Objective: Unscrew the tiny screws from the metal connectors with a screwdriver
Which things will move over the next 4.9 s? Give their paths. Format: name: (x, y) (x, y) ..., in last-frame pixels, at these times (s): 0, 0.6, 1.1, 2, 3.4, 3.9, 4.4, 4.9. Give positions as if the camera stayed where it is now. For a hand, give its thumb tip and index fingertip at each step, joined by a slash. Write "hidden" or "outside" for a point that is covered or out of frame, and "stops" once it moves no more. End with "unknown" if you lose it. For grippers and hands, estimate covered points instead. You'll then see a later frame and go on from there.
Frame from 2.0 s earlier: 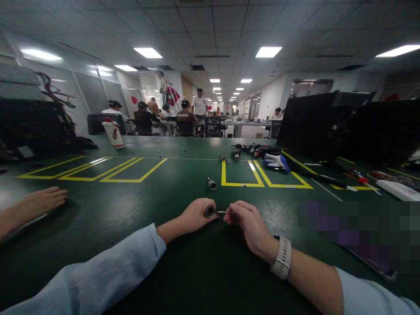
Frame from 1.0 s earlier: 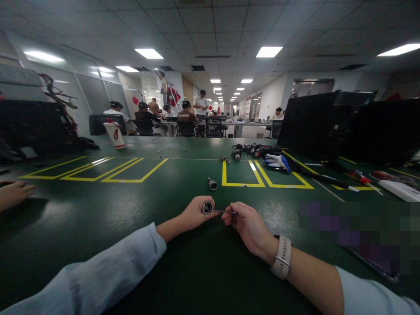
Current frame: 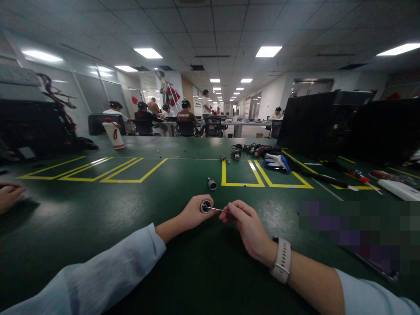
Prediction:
purple-handled screwdriver: (223, 210) (228, 212) (219, 207) (222, 204) (227, 200) (243, 182) (260, 177) (261, 175)
cylindrical metal connector: (205, 207) (207, 209) (202, 197) (203, 198) (219, 199) (235, 181) (251, 178) (252, 178)
left hand: (218, 212)/(212, 211) (215, 213)/(211, 212) (213, 202)/(207, 200) (214, 203)/(208, 202) (221, 210)/(225, 194) (218, 197)/(214, 178) (208, 178)/(207, 171) (215, 193)/(217, 185)
right hand: (229, 204)/(226, 211) (228, 202)/(226, 211) (224, 204)/(221, 210) (225, 199)/(223, 202) (217, 206)/(219, 196) (238, 182)/(242, 178) (256, 178)/(259, 174) (256, 175)/(258, 172)

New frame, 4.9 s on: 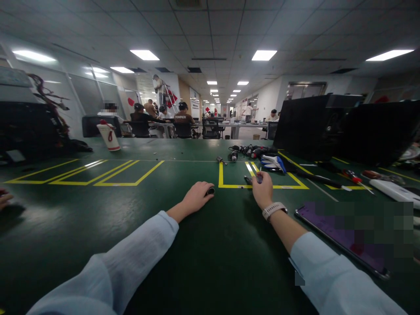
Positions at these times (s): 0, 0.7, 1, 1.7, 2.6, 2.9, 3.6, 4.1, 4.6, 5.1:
purple-handled screwdriver: (257, 177) (240, 207) (240, 215) (235, 219) (234, 215) (233, 213) (231, 212) (222, 212) (225, 212) (233, 213)
cylindrical metal connector: (211, 191) (213, 212) (210, 212) (212, 217) (211, 216) (210, 213) (208, 211) (206, 207) (206, 207) (211, 215)
left hand: (212, 196)/(214, 188) (221, 221)/(216, 209) (219, 216)/(213, 215) (217, 219)/(215, 219) (219, 220)/(215, 218) (219, 218)/(214, 218) (218, 214)/(213, 213) (217, 210)/(210, 211) (218, 210)/(211, 210) (218, 216)/(214, 218)
right hand: (253, 177)/(254, 174) (237, 201)/(235, 212) (238, 201)/(237, 218) (231, 209)/(231, 227) (234, 201)/(232, 217) (235, 201)/(232, 214) (236, 200)/(231, 211) (227, 210)/(221, 222) (231, 208)/(224, 219) (234, 201)/(232, 214)

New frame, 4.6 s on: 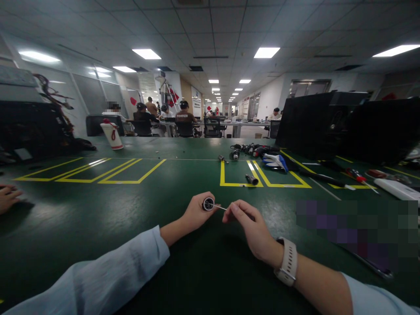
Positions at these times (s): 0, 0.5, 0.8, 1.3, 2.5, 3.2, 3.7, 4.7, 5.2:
purple-handled screwdriver: (226, 209) (235, 210) (235, 210) (236, 211) (223, 205) (270, 178) (267, 179) (227, 181) (223, 166)
cylindrical metal connector: (208, 204) (212, 212) (211, 210) (212, 210) (216, 210) (263, 180) (259, 180) stops
left hand: (220, 207)/(213, 208) (220, 214)/(216, 215) (221, 213)/(216, 214) (222, 215)/(216, 214) (220, 218)/(224, 209) (224, 209)/(224, 189) (223, 213)/(226, 197) (217, 194)/(220, 193) (215, 189)/(220, 185)
right hand: (233, 205)/(225, 216) (235, 198)/(234, 212) (237, 198)/(235, 212) (236, 200)/(234, 210) (218, 217)/(215, 208) (264, 176)/(271, 173) (262, 178)/(267, 175) (224, 185)/(223, 181) (215, 169)/(216, 166)

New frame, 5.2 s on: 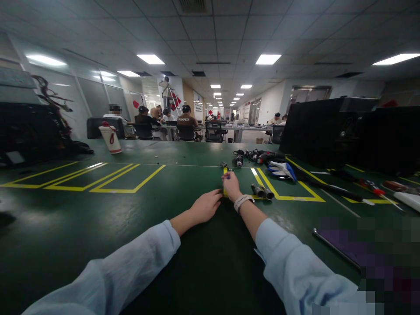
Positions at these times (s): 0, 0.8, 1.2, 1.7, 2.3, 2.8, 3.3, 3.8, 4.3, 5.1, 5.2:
purple-handled screwdriver: (226, 175) hidden hidden (223, 194) (234, 218) (233, 221) (237, 239) (238, 241) (252, 231) (250, 235) (249, 235)
cylindrical metal connector: (224, 165) (220, 169) (219, 170) (213, 190) (217, 216) (209, 218) (215, 217) (217, 218) (213, 216) stops
left hand: (219, 203)/(224, 197) (221, 203)/(224, 201) (221, 204)/(223, 204) (224, 223)/(227, 223) (216, 224)/(217, 209) (210, 220)/(216, 209) (217, 222)/(226, 219) (218, 223)/(226, 221) (217, 222)/(220, 206) (214, 220)/(221, 207) (214, 220)/(221, 207)

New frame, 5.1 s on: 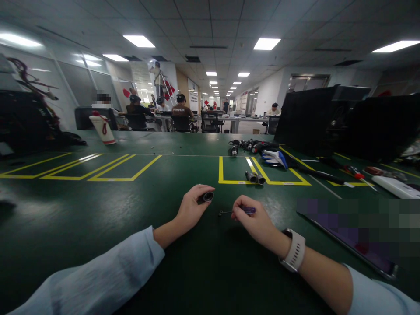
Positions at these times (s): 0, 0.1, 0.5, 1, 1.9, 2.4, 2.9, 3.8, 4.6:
purple-handled screwdriver: (240, 211) (239, 212) (241, 210) (246, 207) (241, 210) (238, 218) (233, 223) stops
cylindrical metal connector: (206, 197) (206, 197) (205, 199) (215, 212) (213, 202) (211, 205) stops
left hand: (209, 201)/(215, 190) (209, 201)/(215, 190) (208, 202)/(215, 192) (212, 216)/(224, 206) (214, 208)/(215, 192) (215, 206)/(215, 196) stops
right hand: (235, 209)/(233, 214) (234, 210)/(233, 215) (237, 208)/(237, 213) (238, 206)/(239, 210) (235, 208)/(233, 212) (231, 219)/(226, 221) (228, 224)/(223, 224) stops

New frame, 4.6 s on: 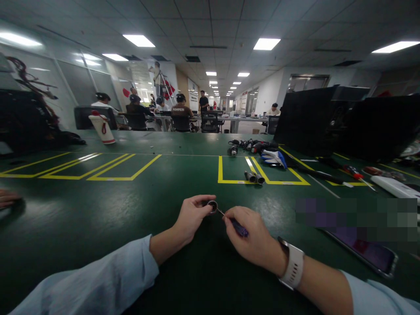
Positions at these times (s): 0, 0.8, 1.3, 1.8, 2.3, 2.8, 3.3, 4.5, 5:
purple-handled screwdriver: (233, 223) (241, 206) (241, 206) (244, 203) (241, 203) (234, 217) (235, 219) hidden (222, 224)
cylindrical metal connector: (211, 207) (209, 202) (210, 203) (210, 204) (210, 202) (211, 204) (210, 204) (216, 207) (239, 272)
tiny dark screw: (221, 213) (221, 213) (221, 213) (226, 215) (216, 206) hidden hidden hidden hidden
left hand: (216, 206)/(216, 196) (210, 201)/(211, 192) (210, 202)/(212, 193) (211, 203)/(212, 194) (211, 203)/(211, 193) (214, 203)/(215, 196) (212, 202)/(214, 195) (213, 210)/(223, 204) (243, 314)/outside
right hand: (228, 223)/(224, 225) (236, 202)/(236, 207) (237, 203)/(236, 210) (242, 201)/(242, 206) (240, 200)/(239, 205) (227, 217)/(222, 217) (229, 218)/(223, 220) (207, 168)/(209, 165) (222, 227)/(213, 230)

